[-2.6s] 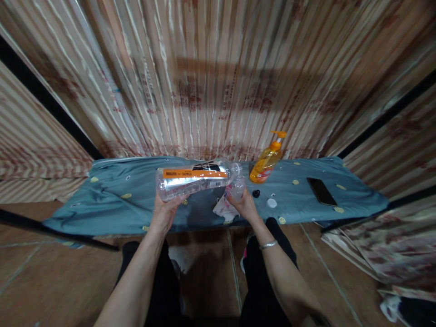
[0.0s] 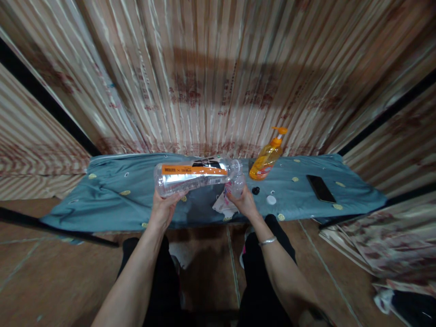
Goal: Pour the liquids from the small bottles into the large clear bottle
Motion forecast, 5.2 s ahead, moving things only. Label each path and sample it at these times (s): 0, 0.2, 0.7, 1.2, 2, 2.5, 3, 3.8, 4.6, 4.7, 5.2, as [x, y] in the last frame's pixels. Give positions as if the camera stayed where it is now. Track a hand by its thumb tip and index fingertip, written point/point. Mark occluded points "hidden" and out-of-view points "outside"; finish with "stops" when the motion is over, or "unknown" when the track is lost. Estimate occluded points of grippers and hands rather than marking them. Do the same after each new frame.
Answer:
left hand: [187, 192]/[175, 178] [186, 191]/[174, 176] [186, 192]/[175, 177] [186, 191]/[175, 178] [187, 192]/[175, 177] [187, 191]/[174, 171] [187, 190]/[172, 169] [188, 192]/[174, 173] [187, 191]/[170, 168] [187, 191]/[171, 169] [187, 191]/[175, 175]

